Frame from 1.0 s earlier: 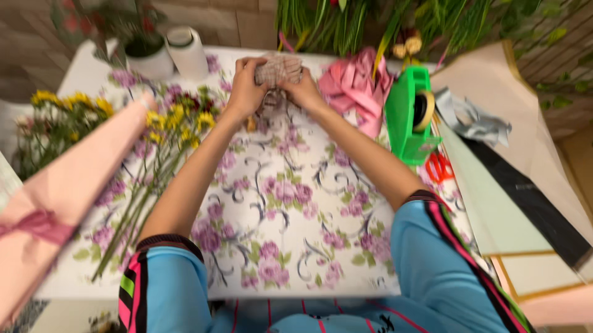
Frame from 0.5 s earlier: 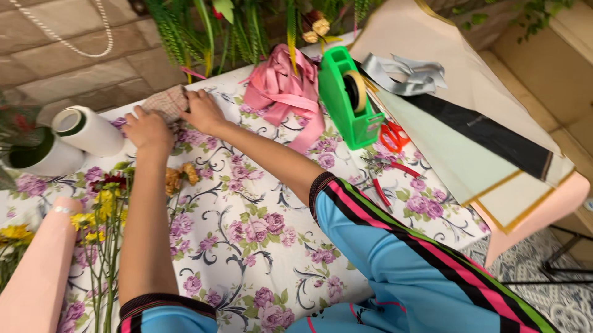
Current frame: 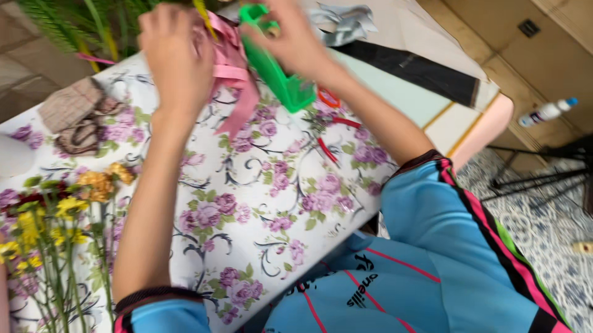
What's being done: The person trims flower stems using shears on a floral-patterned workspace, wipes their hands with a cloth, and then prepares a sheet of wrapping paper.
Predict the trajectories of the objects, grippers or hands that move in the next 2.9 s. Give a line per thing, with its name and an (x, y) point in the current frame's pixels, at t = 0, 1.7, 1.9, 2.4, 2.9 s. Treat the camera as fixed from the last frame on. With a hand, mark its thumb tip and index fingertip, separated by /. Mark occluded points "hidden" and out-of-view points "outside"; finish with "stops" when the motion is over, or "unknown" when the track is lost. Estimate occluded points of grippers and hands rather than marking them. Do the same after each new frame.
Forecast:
silver-grey satin ribbon: (343, 24) (180, 41) (189, 48) (174, 58) (174, 58)
beige gold-edged wrapping paper sheet: (415, 28) (415, 28) (415, 28) (415, 28) (381, 19)
left hand: (206, 47)/(201, 35) (177, 61)/(170, 48) (198, 75)/(189, 64) (305, 25)/(304, 27) (408, 83)/(410, 73)
right hand: (244, 35)/(245, 6) (206, 45)/(198, 34) (223, 54)/(208, 46) (372, 50)/(373, 21) (456, 68)/(453, 52)

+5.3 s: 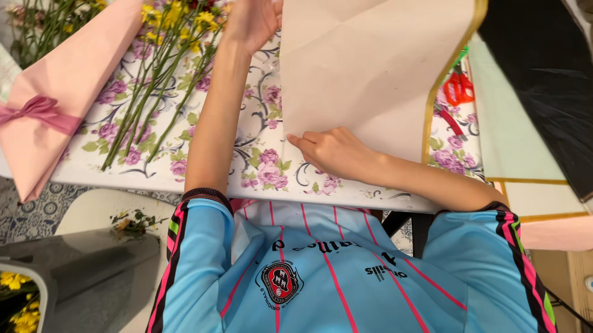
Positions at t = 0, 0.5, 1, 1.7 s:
beige gold-edged wrapping paper sheet: (371, 74) (326, 87) (328, 100) (318, 102)
left hand: outside (260, 21)/(261, 13) (277, 24)/(282, 5) (244, 35)/(249, 10)
right hand: (301, 147)/(290, 141) (280, 179)/(267, 171) (331, 77)/(332, 56) (319, 83)/(323, 60)

